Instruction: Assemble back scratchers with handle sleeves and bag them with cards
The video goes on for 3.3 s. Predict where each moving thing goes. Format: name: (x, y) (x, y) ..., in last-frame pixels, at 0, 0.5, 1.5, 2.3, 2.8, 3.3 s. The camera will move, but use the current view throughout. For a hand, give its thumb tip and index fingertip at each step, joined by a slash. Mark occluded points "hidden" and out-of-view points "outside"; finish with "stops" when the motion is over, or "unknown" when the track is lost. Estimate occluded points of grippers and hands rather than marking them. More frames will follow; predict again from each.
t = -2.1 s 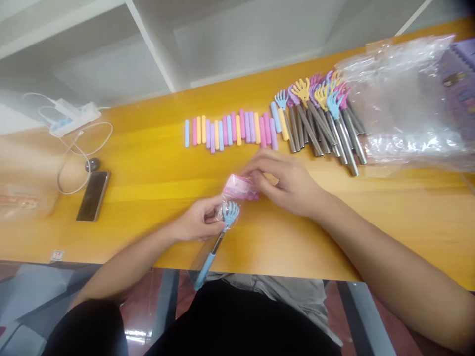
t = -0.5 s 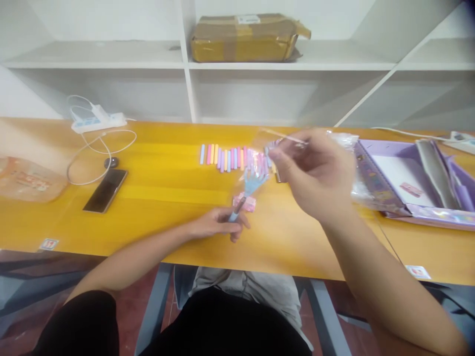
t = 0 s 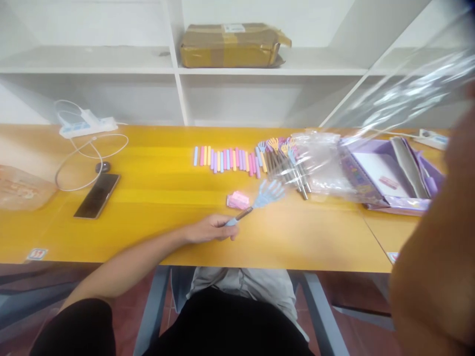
blue-claw telescopic back scratcher: (254, 206) (242, 190) (254, 201) (292, 227) (301, 174) (305, 146)
blue handle sleeve: (230, 223) (225, 210) (232, 215) (249, 240) (244, 250) (175, 143)
clear plastic bag: (319, 155) (348, 155) (334, 163) (334, 163) (334, 163) hidden
left hand: (239, 231)/(230, 238) (232, 212)/(221, 222) (237, 214)/(243, 222) (251, 238)/(235, 253) (249, 257)/(232, 259) (179, 153)/(179, 145)

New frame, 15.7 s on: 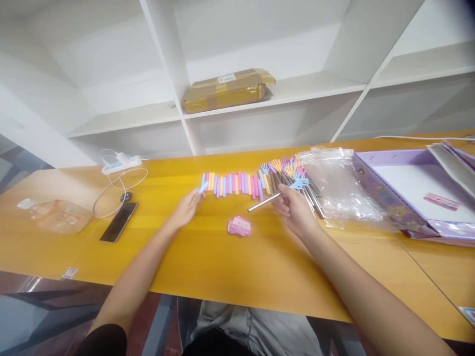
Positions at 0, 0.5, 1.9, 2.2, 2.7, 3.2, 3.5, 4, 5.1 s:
blue-claw telescopic back scratcher: (277, 196) (271, 203) (257, 207) (255, 210) (252, 215) (245, 224) (243, 228) (239, 225) (273, 217)
blue handle sleeve: (203, 188) (223, 216) (218, 213) (217, 213) (218, 218) (222, 225) (224, 229) hidden (175, 215)
left hand: (199, 195)/(204, 199) (219, 219)/(225, 215) (212, 216)/(218, 209) (210, 215)/(219, 209) (214, 220)/(221, 214) (221, 227)/(226, 220) (224, 230)/(227, 224) (222, 226)/(226, 221) (180, 215)/(178, 217)
right hand: (277, 184)/(285, 197) (273, 191)/(270, 200) (276, 195)/(274, 194) (271, 198)/(271, 203) (264, 207)/(260, 210) (254, 218)/(246, 214) (250, 223)/(240, 216) (247, 228)/(238, 223) (387, 223)/(369, 224)

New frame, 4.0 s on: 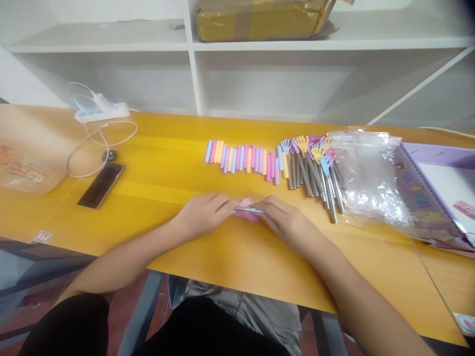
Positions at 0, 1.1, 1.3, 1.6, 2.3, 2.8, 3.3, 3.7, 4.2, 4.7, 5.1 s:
blue-claw telescopic back scratcher: (250, 210) (300, 208) (300, 193) (324, 108) (306, 96) (302, 108) (269, 152) (269, 154) (272, 154) (255, 184) (251, 188)
blue handle sleeve: hidden (171, 189) (164, 157) (149, 89) (129, 95) (174, 106) (245, 152) hidden hidden hidden hidden
left hand: (229, 209)/(234, 203) (178, 190)/(174, 191) unknown
right hand: (261, 214)/(249, 208) (440, 232)/(414, 229) (460, 215)/(441, 212) outside outside/(469, 103) (431, 118)/(398, 112) (310, 158)/(278, 152) (306, 158)/(279, 155) (304, 157)/(290, 155) (275, 188)/(265, 185) (275, 191)/(262, 189)

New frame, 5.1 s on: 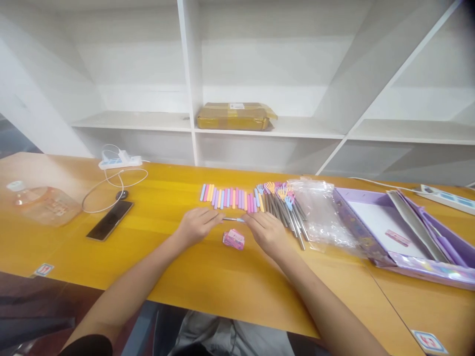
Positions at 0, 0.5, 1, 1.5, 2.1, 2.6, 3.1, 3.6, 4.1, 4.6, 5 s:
blue-claw telescopic back scratcher: (235, 219) (239, 219) (243, 222) (242, 225) (264, 222) (269, 221) (271, 220) (270, 217) (257, 213) (240, 220) (241, 221)
blue handle sleeve: hidden hidden hidden hidden (166, 209) (173, 210) (170, 205) (171, 206) (195, 209) (225, 220) (225, 222)
left hand: (219, 219)/(224, 216) (222, 219)/(226, 214) (228, 219)/(224, 220) (209, 220)/(202, 219) (164, 212)/(161, 212) (176, 213)/(173, 208) (172, 207)/(174, 203) (172, 207)/(174, 204) (195, 211)/(196, 206) (227, 222)/(226, 219) (224, 225)/(225, 220)
right hand: (251, 221)/(243, 220) (253, 220)/(245, 218) (259, 225)/(251, 222) (282, 233)/(269, 228) (379, 245)/(357, 234) (370, 243)/(358, 230) (377, 245)/(365, 233) (370, 235)/(355, 227) (324, 227)/(306, 217) (258, 224)/(245, 219) (254, 224)/(246, 219)

